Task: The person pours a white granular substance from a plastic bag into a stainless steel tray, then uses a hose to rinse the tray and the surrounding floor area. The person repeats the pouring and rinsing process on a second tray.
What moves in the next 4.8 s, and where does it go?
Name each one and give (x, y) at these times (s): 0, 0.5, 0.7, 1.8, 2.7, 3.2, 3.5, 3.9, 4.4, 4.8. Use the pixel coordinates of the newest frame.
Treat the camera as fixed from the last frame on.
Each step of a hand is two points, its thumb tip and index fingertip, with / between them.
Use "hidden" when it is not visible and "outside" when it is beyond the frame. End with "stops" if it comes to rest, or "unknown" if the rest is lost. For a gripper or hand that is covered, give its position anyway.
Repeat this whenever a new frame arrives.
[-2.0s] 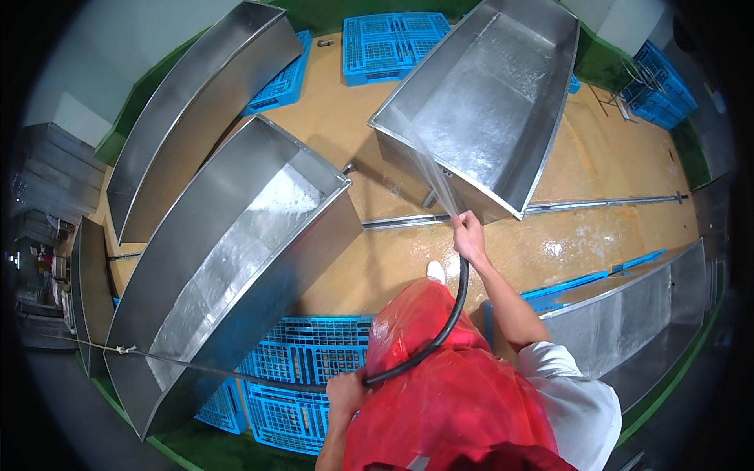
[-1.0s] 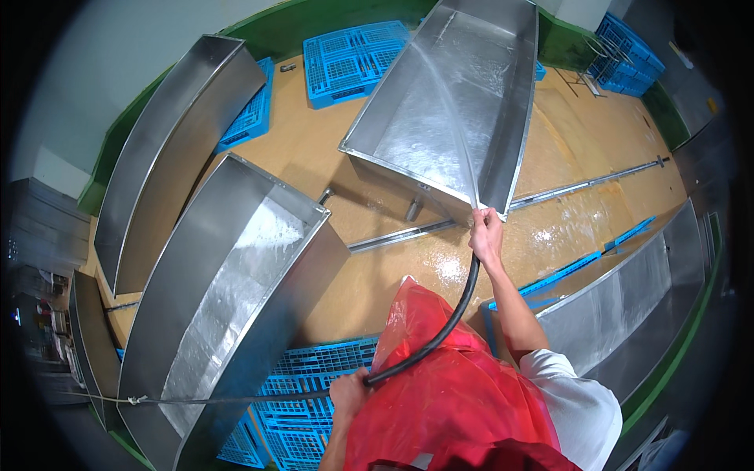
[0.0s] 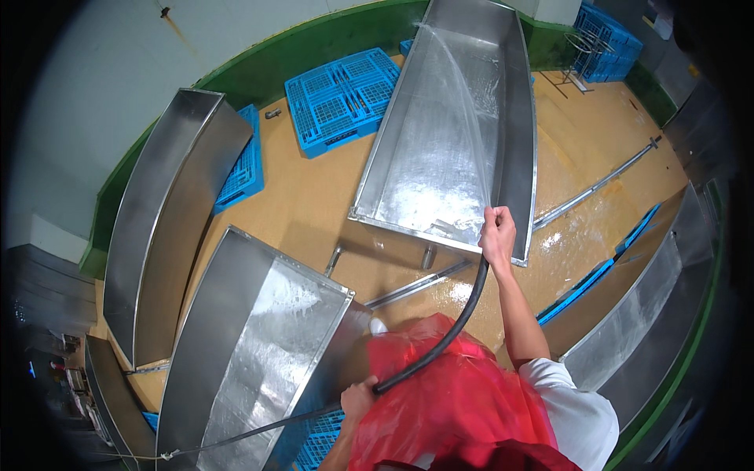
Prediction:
black rubber hose: (445, 341) (398, 331) (389, 327) (378, 317) (368, 312) (365, 311) (367, 312) (368, 314) (370, 316) (376, 317)
left hand: (379, 389)/(375, 384) (337, 375)/(336, 369) (327, 370)/(327, 365) (322, 362)/(322, 360) (315, 357)/(317, 346) (314, 356)/(316, 345) (314, 358)/(316, 346) (316, 361)/(318, 351) (317, 363)/(317, 355) (317, 363)/(318, 358)
right hand: (489, 209)/(490, 219) (434, 201)/(438, 212) (428, 199)/(433, 209) (407, 197)/(414, 205) (418, 179)/(420, 191) (418, 176)/(419, 190) (412, 181)/(414, 195) (411, 187)/(414, 198) (412, 189)/(415, 199) (412, 199)/(417, 208)

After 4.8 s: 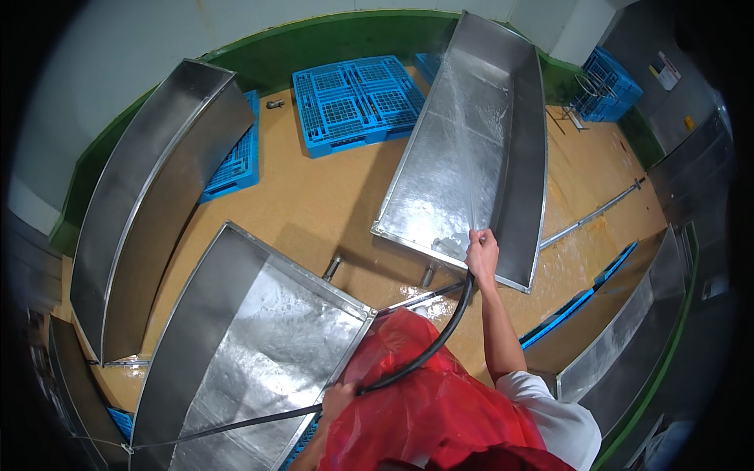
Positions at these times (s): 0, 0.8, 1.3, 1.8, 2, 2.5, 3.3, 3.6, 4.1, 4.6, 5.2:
black rubber hose: (435, 346) (454, 374) (508, 369) (508, 367) (508, 369) (507, 359) (505, 346) (506, 346) (505, 346) (503, 345) (496, 345)
left hand: (364, 394)/(361, 387) (401, 426)/(396, 423) (434, 414)/(433, 409) (433, 417)/(433, 410) (437, 420)/(434, 412) (428, 414)/(424, 406) (420, 401)/(418, 393) (411, 395)/(415, 389) (413, 393)/(415, 391) (408, 394)/(413, 389) (406, 396)/(412, 389)
right hand: (474, 231)/(476, 240) (462, 269)/(464, 275) (551, 255)/(549, 264) (551, 254)/(548, 262) (544, 254)/(542, 261) (552, 251)/(550, 260) (563, 244)/(559, 253) (568, 251)/(564, 260) (568, 252)/(565, 260) (566, 249)/(563, 258) (554, 241)/(550, 250)

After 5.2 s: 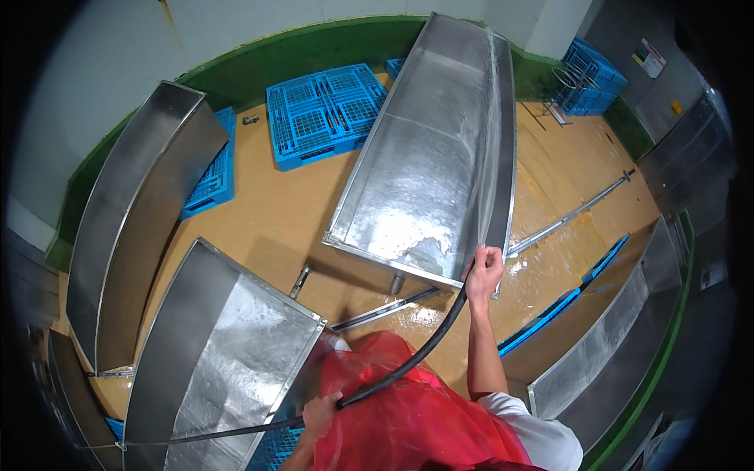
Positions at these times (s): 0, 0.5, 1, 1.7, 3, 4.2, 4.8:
black rubber hose: (417, 358) (411, 354) (413, 352) (421, 361) (411, 363) (417, 368) (403, 367)
right hand: (482, 245)/(479, 255) (469, 233)/(467, 245) (476, 236)/(473, 247) (496, 255)/(492, 266) (474, 246)/(472, 258) (496, 263)/(493, 274) (460, 245)/(459, 256)

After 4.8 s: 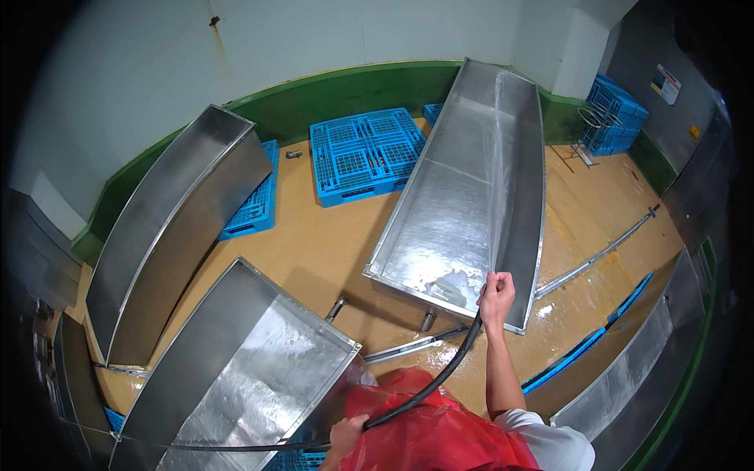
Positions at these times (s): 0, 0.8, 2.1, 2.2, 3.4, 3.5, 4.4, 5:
black rubber hose: (437, 382) (437, 385) (441, 387) (440, 388) (422, 401) (421, 402) (450, 400) (476, 406)
left hand: (362, 424)/(369, 419) (362, 425)/(369, 419) (369, 430)/(371, 428) (369, 430)/(372, 428) (381, 445)/(374, 445) (381, 446)/(374, 446) (388, 443)/(387, 441) (395, 446)/(397, 443)
right hand: (494, 272)/(492, 282) (492, 275)/(492, 284) (492, 277)/(491, 286) (490, 277)/(490, 286) (422, 309)/(426, 312) (417, 311)/(422, 315) (486, 287)/(487, 296) (537, 309)/(534, 317)

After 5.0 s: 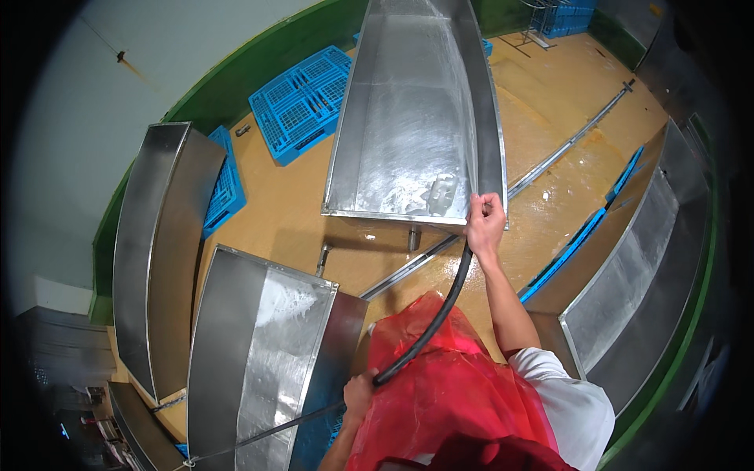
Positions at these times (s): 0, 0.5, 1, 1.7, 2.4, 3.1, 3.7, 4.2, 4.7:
black rubber hose: (438, 321) (431, 335) (422, 336) (419, 337) (423, 337) (423, 351) (413, 337) (418, 344) (408, 341)
left hand: (375, 380)/(378, 376) (374, 384)/(372, 380) (363, 385)/(360, 384) (362, 385)/(358, 383) (362, 383)/(360, 379) (361, 380)/(359, 372) (358, 378)/(356, 371) (360, 379)/(355, 371) (355, 376)/(348, 376)
right hand: (475, 195)/(476, 205) (488, 211)/(489, 223) (477, 218)/(478, 228) (473, 218)/(475, 227) (478, 231)/(480, 240) (484, 280)/(486, 288) (468, 227)/(471, 237) (479, 259)/(481, 266) (468, 248)/(472, 255)

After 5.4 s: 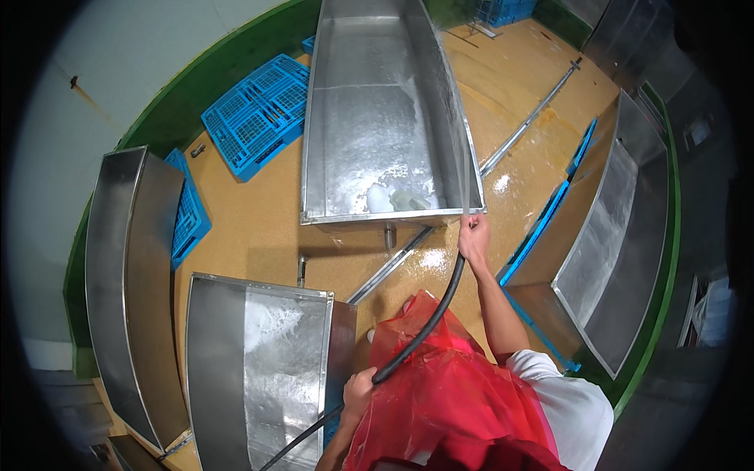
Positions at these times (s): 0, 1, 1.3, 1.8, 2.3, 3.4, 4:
black rubber hose: (431, 324) (420, 322) (420, 321) (420, 325) (413, 324) (404, 321) (386, 327)
left hand: (378, 379)/(377, 380) (370, 379)/(368, 380) (369, 379)/(367, 379) (373, 380)/(366, 382) (364, 380)/(363, 381) (370, 381)/(359, 383) (364, 388)/(355, 390)
right hand: (464, 216)/(468, 224) (450, 198)/(456, 206) (451, 195)/(455, 205) (456, 215)/(460, 224) (443, 196)/(449, 206) (425, 187)/(432, 198) (382, 192)/(390, 201)

